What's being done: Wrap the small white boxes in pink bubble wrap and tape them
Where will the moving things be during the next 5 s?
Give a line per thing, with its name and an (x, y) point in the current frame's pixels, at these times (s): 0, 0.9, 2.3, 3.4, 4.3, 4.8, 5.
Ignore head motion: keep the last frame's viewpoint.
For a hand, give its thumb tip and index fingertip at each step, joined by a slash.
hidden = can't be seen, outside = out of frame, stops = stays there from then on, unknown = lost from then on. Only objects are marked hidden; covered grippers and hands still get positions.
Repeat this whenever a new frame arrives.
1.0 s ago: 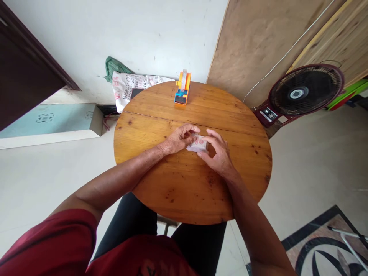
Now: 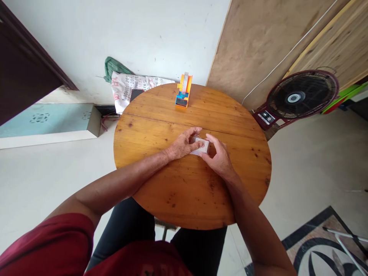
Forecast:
left hand: (205, 146)/(201, 132) (204, 145)/(200, 132) (202, 144)/(199, 132) (202, 142)/(200, 136) (202, 142)/(200, 135) (199, 138)/(197, 132) (201, 141)/(200, 135)

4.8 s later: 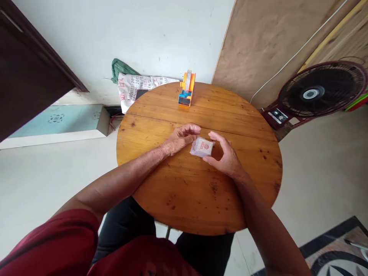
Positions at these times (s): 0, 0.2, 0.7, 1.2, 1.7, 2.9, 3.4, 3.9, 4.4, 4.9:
left hand: (200, 137)/(198, 131) (202, 141)/(202, 134) (202, 142)/(202, 131) (202, 143)/(202, 131) (202, 143)/(202, 132) (202, 144)/(202, 135) (201, 146)/(203, 136) (198, 139)/(199, 129) stops
right hand: (203, 156)/(209, 132) (204, 155)/(207, 136) (201, 157)/(205, 137) (203, 154)/(206, 136) (201, 155)/(205, 135) (203, 155)/(206, 136) (202, 156)/(204, 139) (204, 156)/(206, 139) (207, 149)/(205, 147) (208, 146)/(205, 148)

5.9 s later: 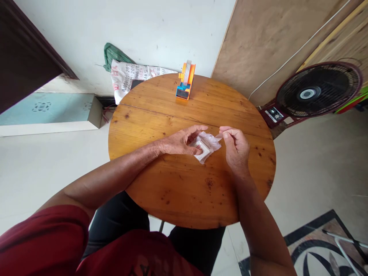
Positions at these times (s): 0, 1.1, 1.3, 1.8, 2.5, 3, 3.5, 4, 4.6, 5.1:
small white box with red logo: (201, 150) (193, 159) (200, 148) stops
pink bubble wrap sheet: (206, 146) (202, 147) (199, 141) (200, 141) (203, 138) (202, 139) (205, 139) (207, 137) (210, 136) (205, 133)
left hand: (202, 155)/(210, 130) (202, 135)/(204, 142) (199, 127)/(203, 131) (198, 131)/(205, 128) (202, 137)/(205, 134) (205, 151)/(213, 138) (200, 135)/(203, 123) (198, 133)/(202, 120) (204, 137)/(197, 129) (189, 120)/(184, 121)
right hand: (226, 133)/(223, 135) (232, 127)/(225, 131) (231, 127)/(225, 128) (212, 140)/(210, 138) (216, 136)/(214, 128) (210, 135)/(210, 138) (224, 130)/(224, 132) (225, 129)/(223, 130) (225, 128)/(208, 128) (228, 125)/(218, 127)

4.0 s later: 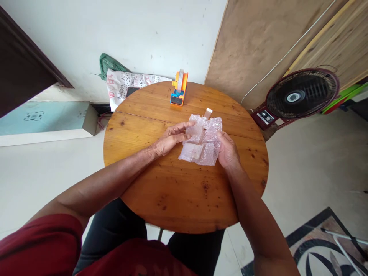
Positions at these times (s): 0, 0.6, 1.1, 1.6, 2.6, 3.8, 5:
pink bubble wrap sheet: (201, 141) (203, 140) (199, 137) (201, 137) (198, 138) (195, 141) (190, 152)
left hand: (192, 137)/(195, 125) (197, 141)/(191, 133) (183, 125)/(178, 126) (183, 125)/(179, 122) (182, 125)/(177, 119) (190, 133)/(184, 137) (186, 202)/(189, 206)
right hand: (218, 132)/(216, 133) (217, 132)/(202, 133) (220, 129)/(211, 131) (223, 133)/(225, 129) (224, 132)/(224, 132) (223, 133)/(223, 130) (212, 153)/(207, 147)

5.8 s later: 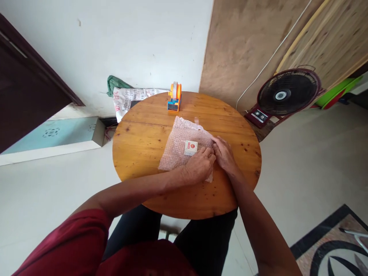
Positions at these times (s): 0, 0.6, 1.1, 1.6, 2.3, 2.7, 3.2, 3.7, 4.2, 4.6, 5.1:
small white box with red logo: (191, 148) (191, 148) (190, 148) (199, 141) (233, 144) stops
left hand: (212, 165)/(212, 162) (222, 176)/(217, 156) (231, 144)/(230, 132) (221, 176)/(217, 158) (227, 163)/(222, 160) (221, 177)/(217, 159) (210, 159)/(212, 155) (188, 147)/(185, 134) (185, 143)/(181, 131) (184, 142)/(181, 131) (191, 153)/(192, 137)
right hand: (214, 145)/(209, 139) (215, 144)/(212, 139) (186, 158)/(183, 140) (197, 148)/(197, 132) (199, 158)/(194, 156) (203, 137)/(200, 132) (202, 139)/(198, 134) (199, 138)/(200, 129) (201, 137)/(203, 129) (203, 139)/(203, 132) (203, 140)/(201, 132)

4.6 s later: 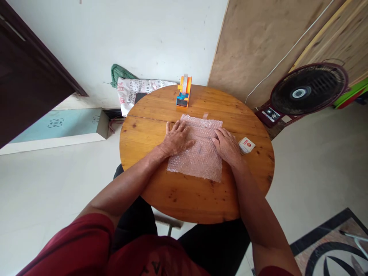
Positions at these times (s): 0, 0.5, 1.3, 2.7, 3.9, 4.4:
small white box with red logo: (247, 145) (247, 145) (247, 145) (247, 145) (221, 147) (145, 144)
pink bubble wrap sheet: (197, 148) (198, 145) (195, 144) (195, 143) (191, 145) (188, 139)
left hand: (195, 141)/(190, 129) (201, 154)/(202, 136) (196, 156)/(199, 133) (199, 165)/(208, 146) (198, 165)/(208, 147) (202, 146)/(197, 133)
right hand: (215, 139)/(214, 131) (215, 140)/(212, 131) (207, 158)/(208, 136) (211, 145)/(212, 131) (215, 157)/(212, 140) (143, 156)/(148, 141)

